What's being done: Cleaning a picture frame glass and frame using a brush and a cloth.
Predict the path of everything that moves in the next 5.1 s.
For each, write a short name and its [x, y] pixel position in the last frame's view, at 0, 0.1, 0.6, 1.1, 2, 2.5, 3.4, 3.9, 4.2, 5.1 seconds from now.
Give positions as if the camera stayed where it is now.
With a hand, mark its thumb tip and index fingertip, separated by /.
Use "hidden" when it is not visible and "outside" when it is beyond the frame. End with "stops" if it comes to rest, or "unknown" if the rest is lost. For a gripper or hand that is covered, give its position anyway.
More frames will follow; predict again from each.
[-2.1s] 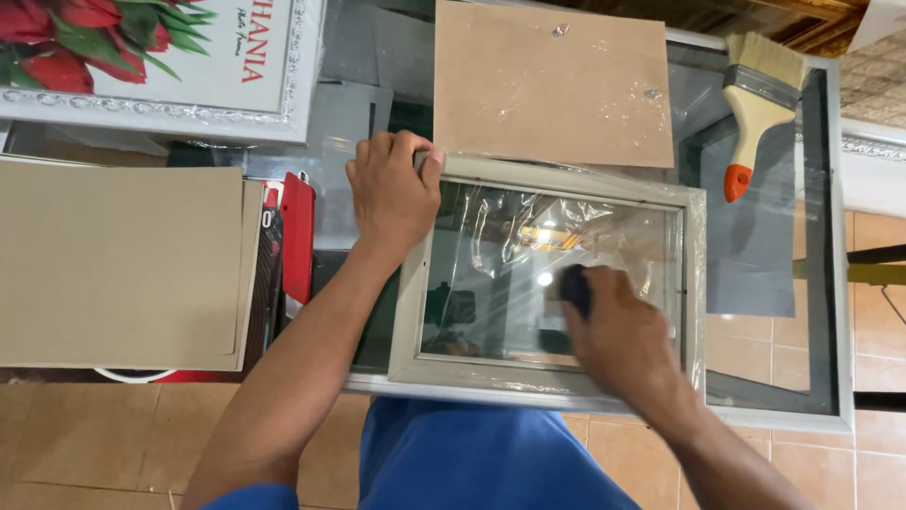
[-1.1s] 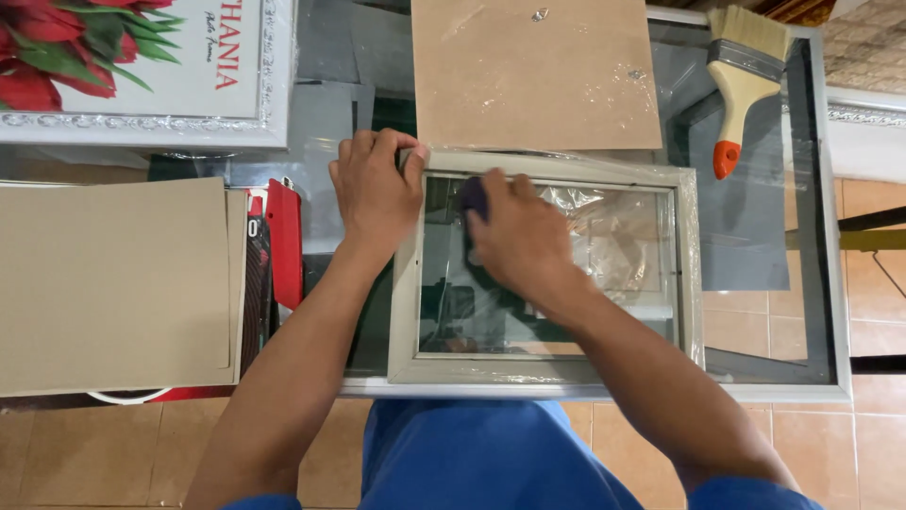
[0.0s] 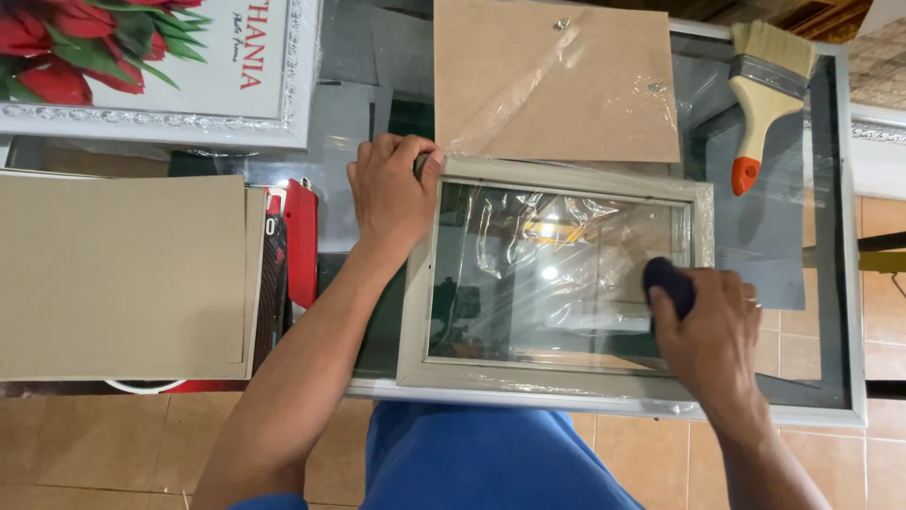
dark navy cloth: [668, 286] [651, 259] [607, 220] [452, 191] [500, 325] [660, 258] [537, 206] [453, 337] [554, 218] [484, 188]
left hand: [440, 156]/[433, 156] [439, 153]/[432, 155] [445, 154]/[434, 154] [435, 151]/[431, 155] [436, 151]/[427, 152] [435, 155]/[429, 153] [440, 149]/[433, 152] [431, 150]/[429, 154] [505, 205]/[492, 162] [486, 200]/[465, 179]
right hand: [653, 299]/[681, 281] [635, 275]/[669, 256] [604, 240]/[625, 215] [455, 209]/[449, 176] [525, 350]/[492, 327] [657, 265]/[683, 249] [540, 219]/[560, 198] [468, 360]/[453, 337] [552, 227]/[568, 185] [720, 206]/[709, 182]

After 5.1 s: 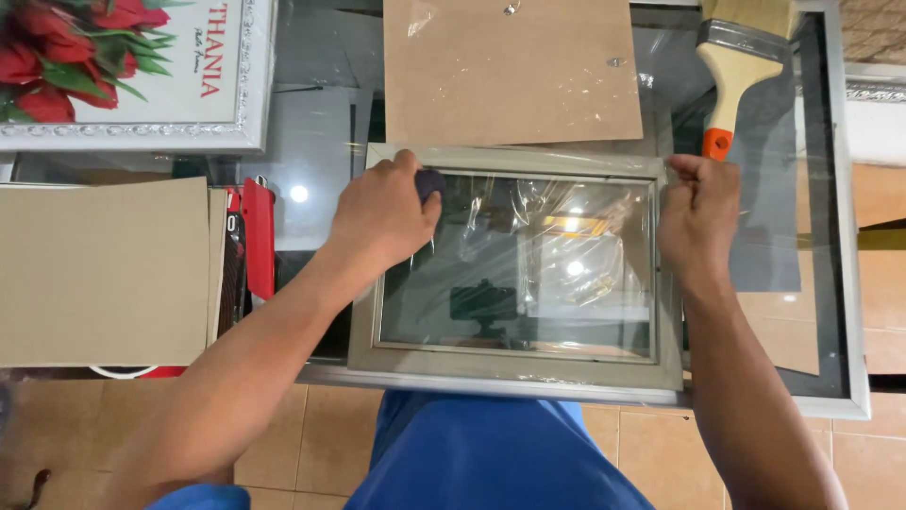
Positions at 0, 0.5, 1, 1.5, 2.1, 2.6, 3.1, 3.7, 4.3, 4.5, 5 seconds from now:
dark navy cloth: [428, 186] [628, 194] [643, 246] [615, 361] [406, 259] [421, 236] [437, 213] [532, 221] [640, 241] [542, 259] [593, 272]
left hand: [428, 197]/[410, 179] [615, 204]/[600, 188] [612, 251]/[633, 237] [616, 333]/[617, 346] [400, 270]/[397, 241] [636, 237]/[636, 223] [440, 224]/[414, 198] [532, 234]/[520, 212] [633, 269]/[641, 252] [526, 273]/[530, 259] [582, 287]/[586, 283]
right hand: [685, 188]/[671, 163] [689, 196]/[666, 171] [659, 189]/[655, 171] [651, 194]/[648, 171] [659, 198]/[655, 175] [659, 198]/[654, 172] [650, 198]/[660, 173] [675, 199]/[660, 169] [661, 200]/[657, 171] [661, 198]/[656, 170] [654, 195]/[656, 171]

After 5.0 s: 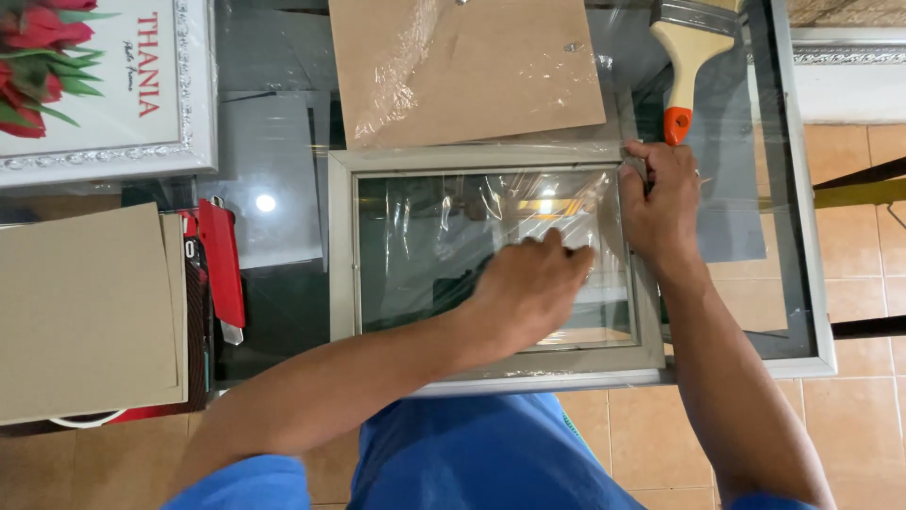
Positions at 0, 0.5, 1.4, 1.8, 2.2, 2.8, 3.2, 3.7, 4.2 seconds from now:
dark navy cloth: [572, 255] [423, 323] [624, 166] [621, 191] [355, 185] [581, 211] [373, 210] [490, 192] [589, 211]
left hand: [562, 271]/[566, 266] [392, 314]/[430, 321] [621, 154]/[615, 146] [336, 148]/[332, 138] [341, 151]/[343, 159] stops
right hand: [625, 171]/[625, 147] [624, 176]/[624, 151] [642, 172]/[666, 101] [622, 197]/[633, 160] [373, 205]/[357, 181] [570, 220]/[598, 183] [387, 236]/[382, 198] [484, 214]/[503, 187] [585, 226]/[600, 197]

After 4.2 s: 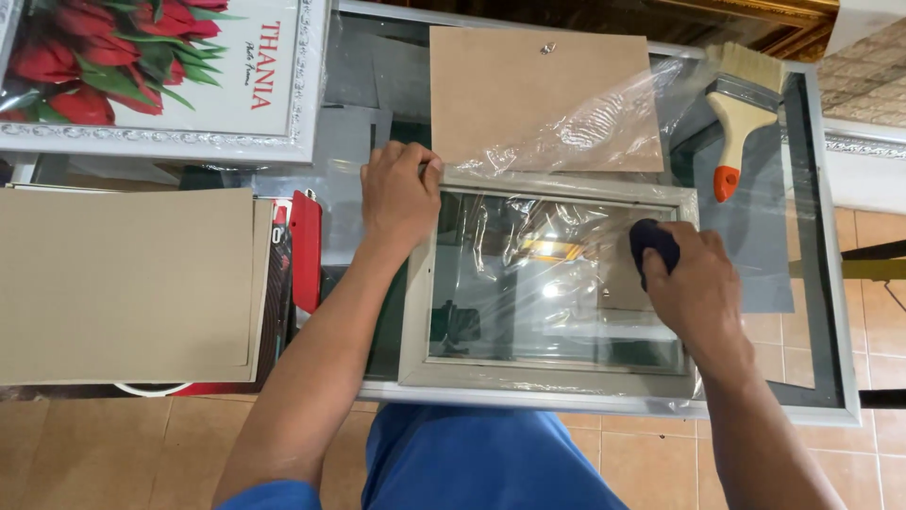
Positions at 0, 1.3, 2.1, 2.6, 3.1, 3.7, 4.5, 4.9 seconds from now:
dark navy cloth: [653, 246] [648, 218] [657, 224] [662, 223] [662, 223] [663, 227] [517, 248] [463, 329]
clear plastic wrap: [563, 170] [563, 170] [570, 168] [578, 164] [594, 169] [559, 205] stops
left hand: [437, 164]/[435, 171] [442, 161]/[435, 164] [483, 94]/[450, 74] [494, 57]/[501, 74] [455, 141]/[459, 148] [475, 232]/[472, 195] [422, 187]/[432, 161] [423, 187]/[437, 172]
right hand: [649, 260]/[662, 236] [645, 241]/[667, 215] [655, 242]/[678, 218] [659, 243]/[681, 216] [660, 243]/[680, 218] [659, 246]/[679, 223] [526, 271]/[526, 236] [478, 351]/[456, 327]

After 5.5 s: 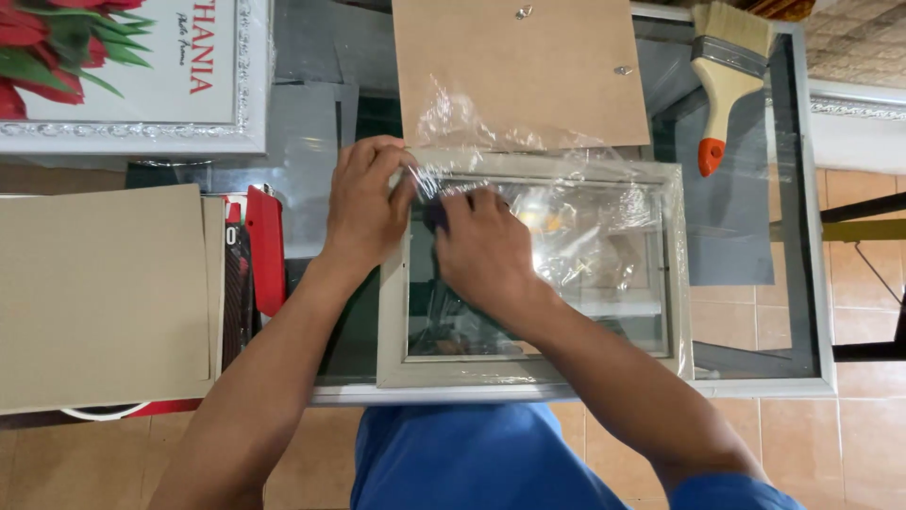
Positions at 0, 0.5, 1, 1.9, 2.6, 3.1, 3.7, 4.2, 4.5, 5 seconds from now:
dark navy cloth: [437, 213] [634, 228] [468, 315] [533, 208] [639, 220] [550, 202] [437, 199] [447, 226] [660, 221] [524, 203]
clear plastic wrap: [544, 187] [544, 187] [544, 187] [544, 187] [541, 169] [537, 162] [527, 154] [538, 150] stops
left hand: [417, 179]/[416, 168] [405, 174]/[426, 145] [402, 172]/[420, 145] [404, 178]/[434, 148] [429, 100]/[415, 47] [442, 101]/[411, 40] [434, 99]/[422, 68] [437, 98]/[439, 60] [440, 99]/[439, 65] [433, 97]/[425, 55]
right hand: [443, 236]/[454, 205] [639, 248]/[642, 220] [496, 338]/[455, 318] [539, 224]/[543, 192] [640, 231]/[658, 213] [555, 214]/[567, 191] [453, 212]/[434, 181] [457, 239]/[448, 210] [661, 227]/[672, 206] [530, 206]/[532, 196]

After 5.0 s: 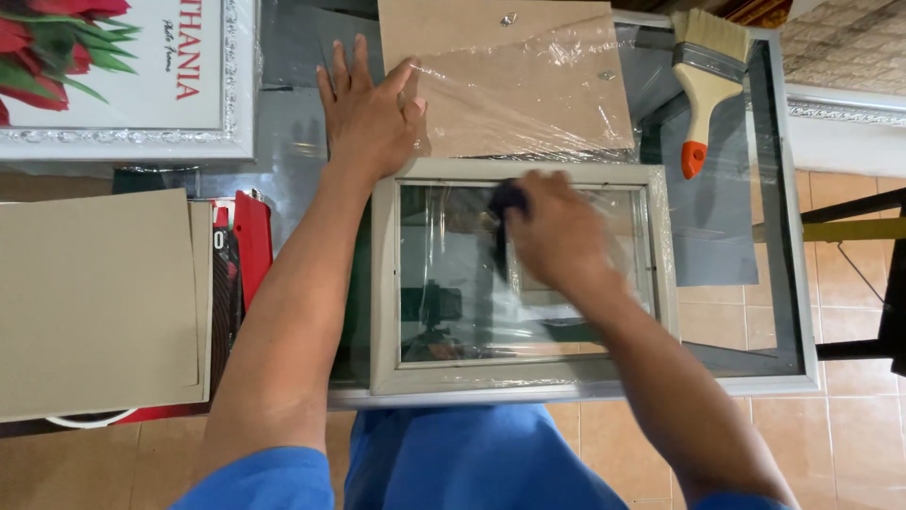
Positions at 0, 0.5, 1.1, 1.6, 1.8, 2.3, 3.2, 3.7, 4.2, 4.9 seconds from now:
dark navy cloth: [508, 203] [412, 215] [525, 195] [608, 208] [554, 192] [622, 212] [404, 203] [615, 257] [437, 248] [558, 287]
left hand: [416, 102]/[407, 61] [409, 103]/[389, 38] [424, 98]/[369, 27] [432, 112]/[390, 39] [421, 115]/[391, 39] [417, 114]/[387, 43] [413, 109]/[368, 40] [369, 96]/[359, 62] [388, 165]/[388, 124] [383, 162]/[357, 109]
right hand: [514, 205]/[516, 196] [419, 235]/[427, 206] [524, 210]/[542, 186] [609, 217]/[633, 199] [547, 198]/[581, 186] [625, 225]/[640, 199] [418, 210]/[401, 188] [611, 262]/[621, 229] [442, 261]/[438, 216] [555, 305]/[548, 263]

